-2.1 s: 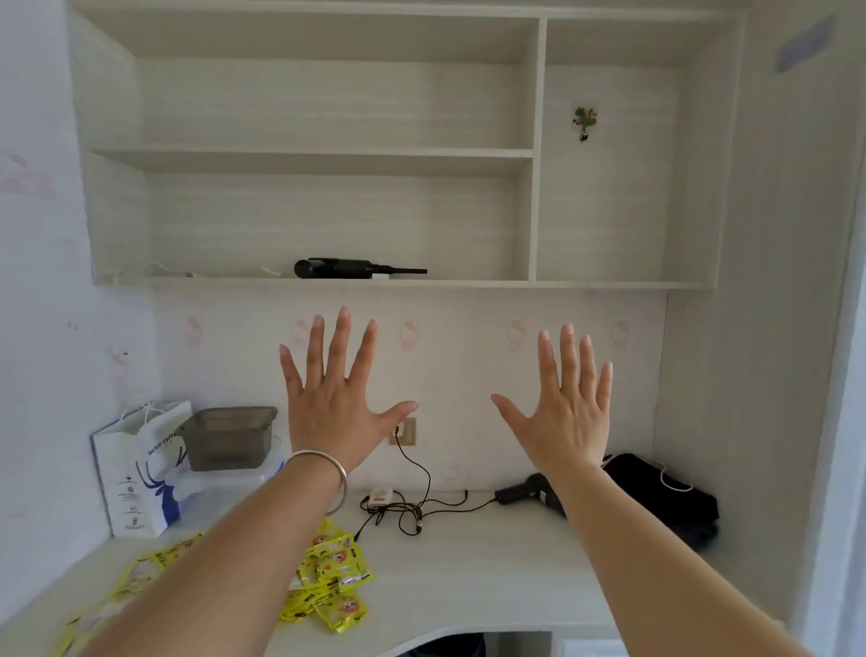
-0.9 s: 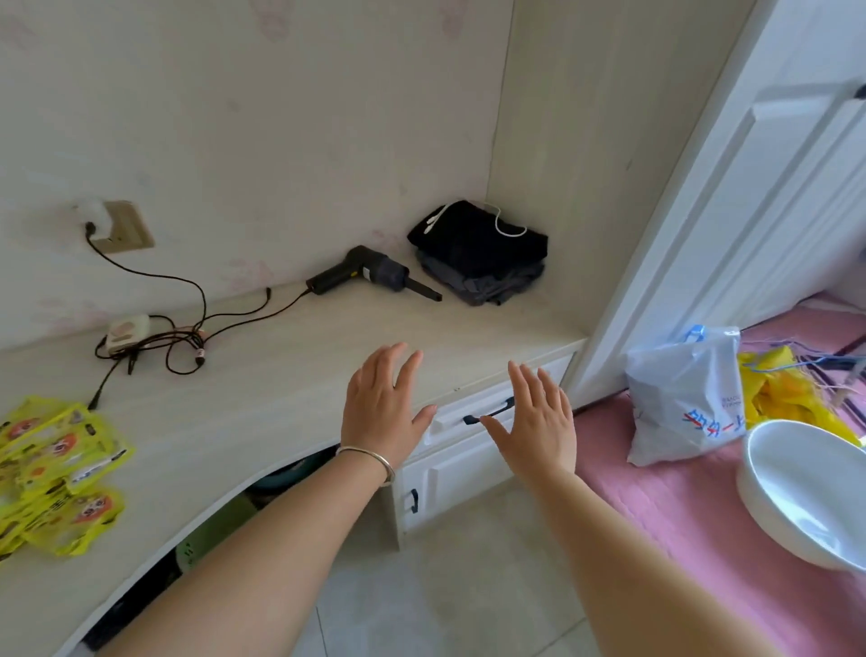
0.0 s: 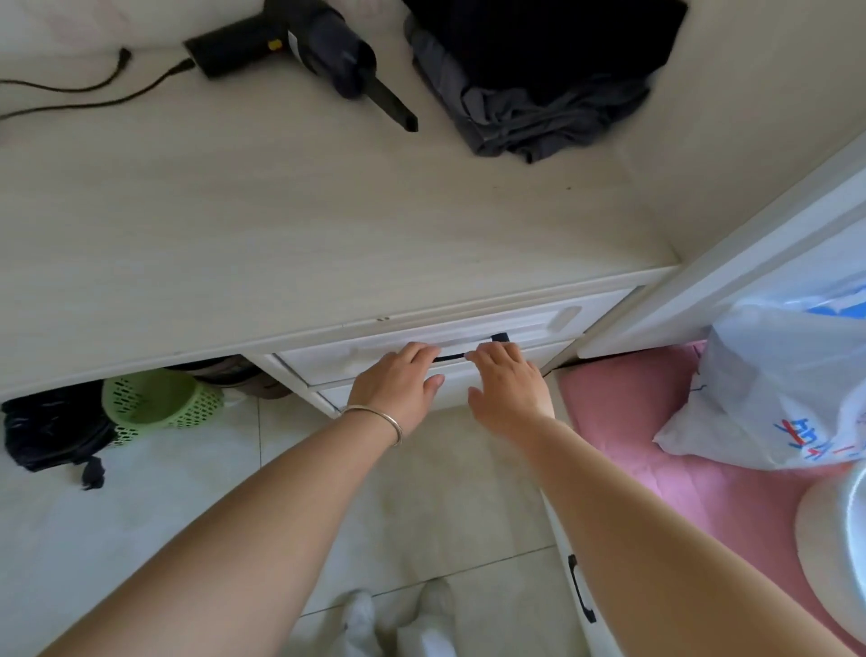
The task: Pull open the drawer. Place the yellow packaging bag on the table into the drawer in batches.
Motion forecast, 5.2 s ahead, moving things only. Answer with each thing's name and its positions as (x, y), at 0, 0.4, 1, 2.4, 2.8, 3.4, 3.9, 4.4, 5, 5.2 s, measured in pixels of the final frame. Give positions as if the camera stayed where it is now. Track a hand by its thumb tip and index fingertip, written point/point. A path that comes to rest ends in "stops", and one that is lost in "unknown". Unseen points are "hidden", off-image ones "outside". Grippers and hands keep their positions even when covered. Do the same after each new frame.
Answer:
white wooden drawer: (453, 341) (458, 342) (479, 388) (491, 464) stops
left hand: (438, 367)/(437, 340) (435, 394)/(444, 356) (448, 436)/(440, 414) (444, 584)/(450, 577) (284, 540)/(302, 532) outside outside outside outside outside
right hand: (471, 379)/(466, 343) (462, 386)/(461, 352) (492, 504)/(488, 463) (521, 566)/(516, 565) (315, 512)/(324, 506) outside outside outside outside outside

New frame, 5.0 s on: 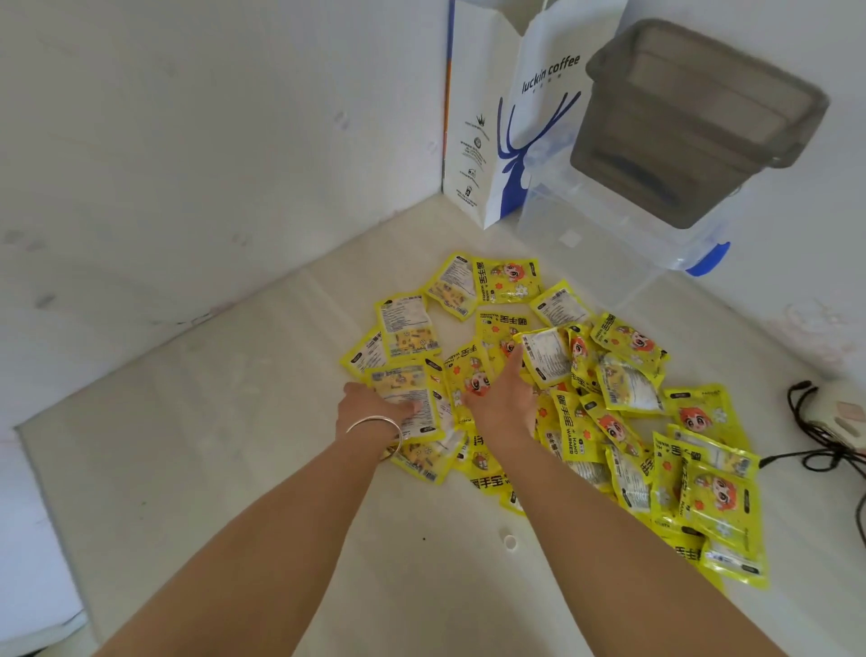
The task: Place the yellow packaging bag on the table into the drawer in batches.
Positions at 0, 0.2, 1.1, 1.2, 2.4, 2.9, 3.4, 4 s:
bunch of yellow packets, white label up: (409, 400) (394, 403) (484, 426) (526, 435) outside outside outside outside
bunch of yellow cartoon packets: (470, 379) (481, 376) (549, 440) (597, 463) outside outside outside outside
left hand: (419, 403)/(366, 396) (398, 406)/(369, 402) (501, 415)/(482, 403) (549, 430)/(516, 409) outside outside outside outside
right hand: (465, 391)/(526, 341) (477, 387)/(503, 381) (534, 427)/(538, 425) (579, 450)/(585, 449) outside outside outside outside

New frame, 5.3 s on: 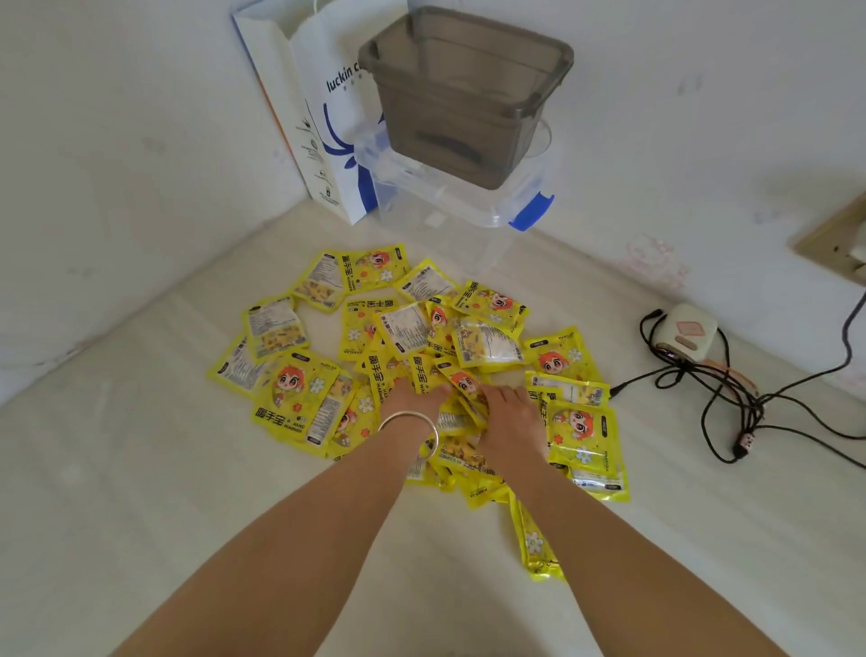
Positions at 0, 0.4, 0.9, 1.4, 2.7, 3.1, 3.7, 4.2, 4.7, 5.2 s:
bunch of yellow hand-warmer packets: (422, 379) (415, 369) (486, 433) outside outside outside outside stops
bunch of yellow cartoon packets: (474, 396) (488, 367) (555, 458) outside outside outside outside stops
left hand: (446, 380)/(401, 376) (413, 367)/(387, 361) (500, 457)/(499, 418) outside outside outside outside outside (427, 490)/(438, 479) (285, 386)/(298, 383)
right hand: (474, 425)/(482, 376) (482, 358)/(489, 371) (552, 456)/(546, 438) outside outside outside outside outside (519, 472)/(506, 482) (362, 362)/(359, 366)

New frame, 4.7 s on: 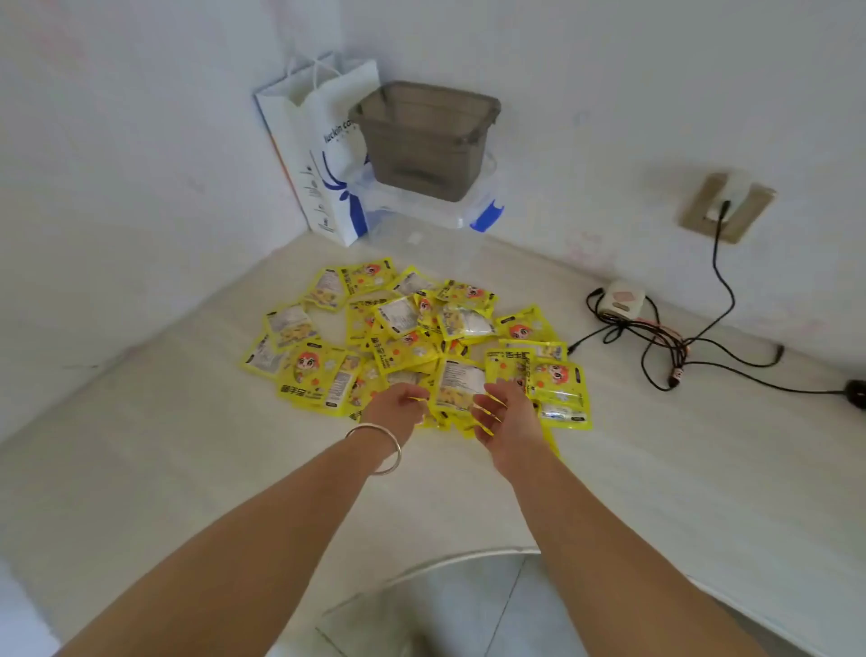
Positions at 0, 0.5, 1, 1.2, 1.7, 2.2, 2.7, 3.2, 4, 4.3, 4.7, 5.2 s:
bunch of yellow packets, white label up: (271, 352) (271, 352) (257, 341) (263, 338) (265, 333) (264, 327) (265, 320) (288, 316) (498, 436) (718, 614) outside outside
bunch of yellow cartoon packets: (309, 373) (309, 373) (302, 364) (306, 364) (305, 318) (319, 298) (302, 301) (332, 298) (550, 453) outside outside outside
left hand: (423, 409)/(431, 400) (302, 357)/(312, 356) (269, 335)/(235, 356) (285, 327)/(235, 346) (277, 318)/(260, 334) (253, 314)/(247, 324) (275, 306)/(264, 319) (288, 309)/(282, 322) (512, 420)/(517, 421) (771, 627)/(756, 647) outside outside
right hand: (490, 384)/(480, 390) (363, 330)/(361, 333) (299, 368)/(323, 339) (296, 378)/(324, 341) (301, 307)/(317, 294) (314, 288)/(322, 273) (297, 293)/(300, 284) (339, 293)/(333, 297) (555, 447)/(553, 445) outside outside outside

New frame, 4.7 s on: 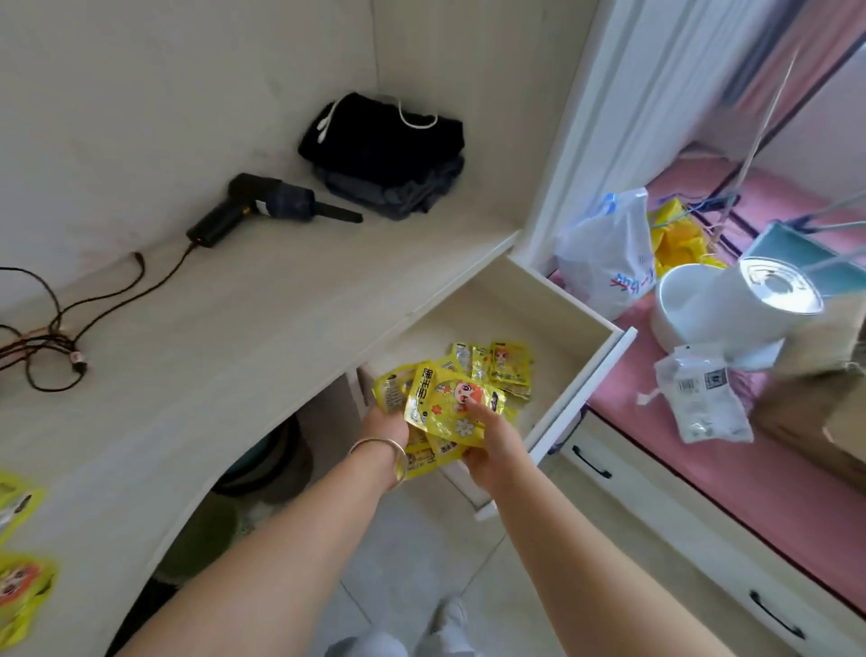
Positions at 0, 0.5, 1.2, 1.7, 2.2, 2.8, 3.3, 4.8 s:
bunch of yellow packets, white label up: (409, 417) (437, 369) (431, 353) stops
bunch of yellow cartoon packets: (455, 404) (474, 381) (491, 353) (492, 336) stops
left hand: (412, 401)/(413, 404) (443, 377)/(447, 368) (435, 351)/(407, 354) (448, 336)/(444, 335) (280, 354)/(280, 343) outside outside outside
right hand: (457, 406)/(453, 405) (476, 380)/(476, 380) (493, 351)/(505, 370) (486, 337)/(485, 336) (312, 344)/(297, 341) outside outside outside

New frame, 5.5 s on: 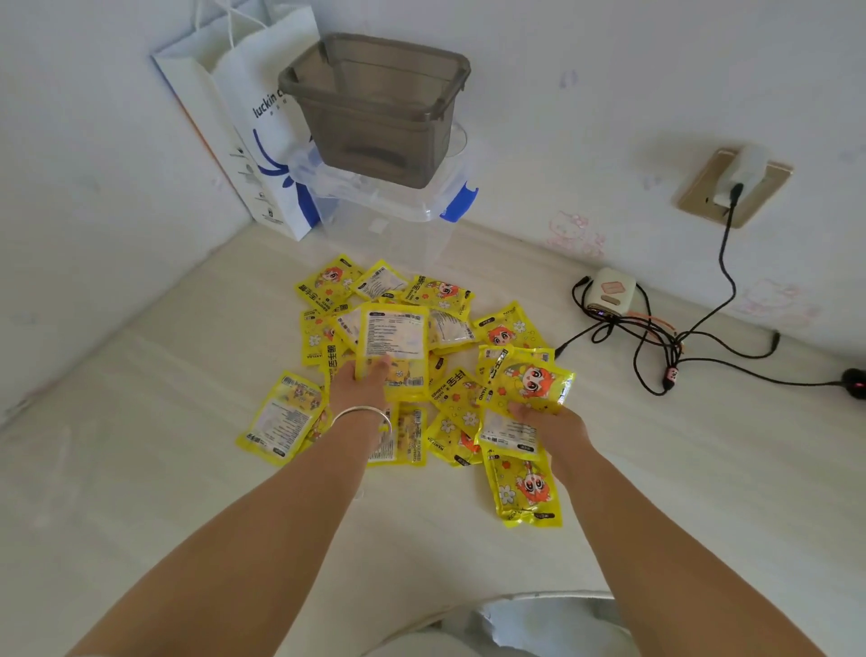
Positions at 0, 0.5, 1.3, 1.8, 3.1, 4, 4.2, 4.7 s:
bunch of yellow packets, white label up: (394, 350) (648, 476) outside outside outside hidden hidden hidden
bunch of yellow cartoon packets: (522, 402) (721, 528) outside outside outside hidden hidden hidden
yellow cartoon packet: (460, 396) (460, 396) (460, 396) (460, 396) (460, 396) (460, 396) (482, 386) (540, 362)
left hand: (387, 350)/(384, 356) (623, 490)/(628, 472) outside outside (747, 563)/(764, 568) (470, 416)/(447, 407) (473, 417)/(457, 392) (484, 428)/(445, 392)
right hand: (502, 406)/(514, 400) (687, 512)/(675, 495) outside outside (820, 599)/(800, 583) (516, 391)/(525, 386) (487, 395)/(504, 390) (536, 374)/(543, 370)

